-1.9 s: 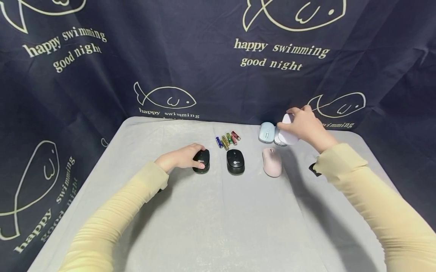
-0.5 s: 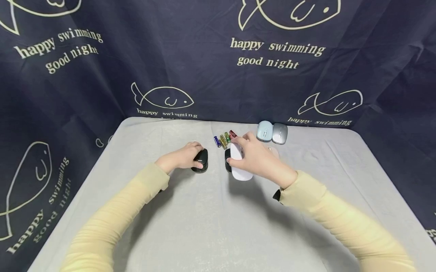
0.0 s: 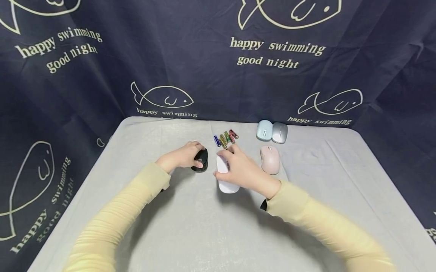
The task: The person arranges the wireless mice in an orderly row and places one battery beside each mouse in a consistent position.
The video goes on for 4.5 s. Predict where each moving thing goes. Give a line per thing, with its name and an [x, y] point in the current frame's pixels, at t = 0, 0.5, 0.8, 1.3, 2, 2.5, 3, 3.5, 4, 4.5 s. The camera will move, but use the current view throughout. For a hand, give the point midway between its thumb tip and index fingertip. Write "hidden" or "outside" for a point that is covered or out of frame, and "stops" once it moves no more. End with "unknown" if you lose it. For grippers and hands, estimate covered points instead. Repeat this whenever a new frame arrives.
white wireless mouse: [227, 175] [214, 184] [209, 191] [203, 197] [199, 198] stops
right hand: [220, 164] [207, 175] [202, 182] [196, 189] [193, 190] [191, 190] [197, 198] [201, 200] [201, 200] [207, 192]

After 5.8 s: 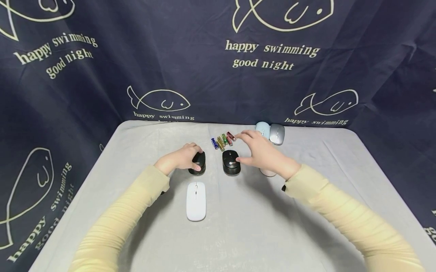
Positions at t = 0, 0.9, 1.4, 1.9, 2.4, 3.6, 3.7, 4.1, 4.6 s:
right hand: [241, 148] [258, 134] [270, 132] [276, 134] [276, 135] [277, 136] [277, 135] [279, 131] [280, 130]

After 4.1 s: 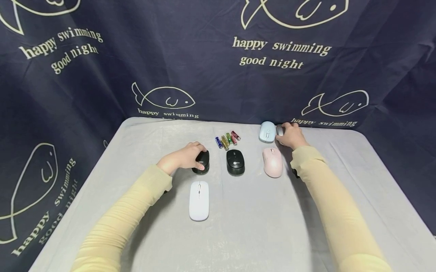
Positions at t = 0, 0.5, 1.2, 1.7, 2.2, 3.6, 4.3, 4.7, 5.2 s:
silver-gray wireless mouse: [282, 134] [282, 133] [285, 133] [287, 131] [283, 127] [266, 138] [259, 148] [254, 156] [250, 165]
right hand: [285, 131] [286, 131] [289, 130] [291, 127] [285, 125] [270, 137] [263, 148] [259, 156] [254, 167]

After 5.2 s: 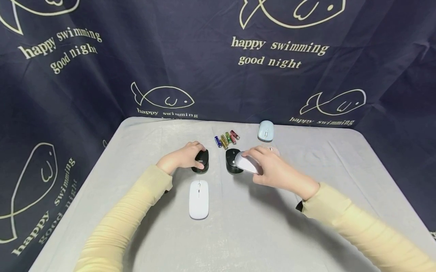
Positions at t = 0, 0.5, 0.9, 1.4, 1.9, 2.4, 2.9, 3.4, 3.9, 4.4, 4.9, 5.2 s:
silver-gray wireless mouse: [249, 163] [245, 175] [242, 182] [239, 191] [237, 198] stops
right hand: [253, 166] [250, 177] [246, 184] [244, 191] [243, 197] [243, 198] [243, 198] [243, 197] [246, 193] [247, 194] [246, 192] [246, 190]

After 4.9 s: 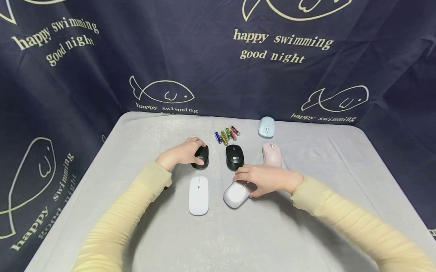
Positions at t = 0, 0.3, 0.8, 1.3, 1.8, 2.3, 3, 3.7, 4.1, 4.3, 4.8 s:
right hand: [246, 189] [247, 187] [245, 186] [243, 188] [242, 189] [242, 191] [242, 190] [247, 179] [250, 168] [253, 161] [259, 146]

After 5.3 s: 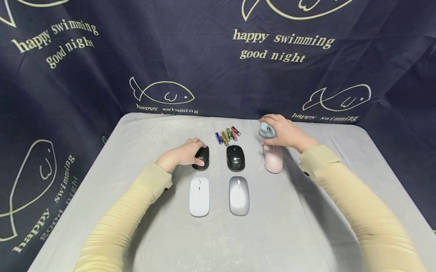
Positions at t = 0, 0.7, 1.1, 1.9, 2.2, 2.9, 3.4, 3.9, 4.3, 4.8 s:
right hand: [265, 132] [268, 129] [268, 128] [266, 128] [266, 129] [266, 130] [266, 133] [265, 132] [272, 131] [274, 130]

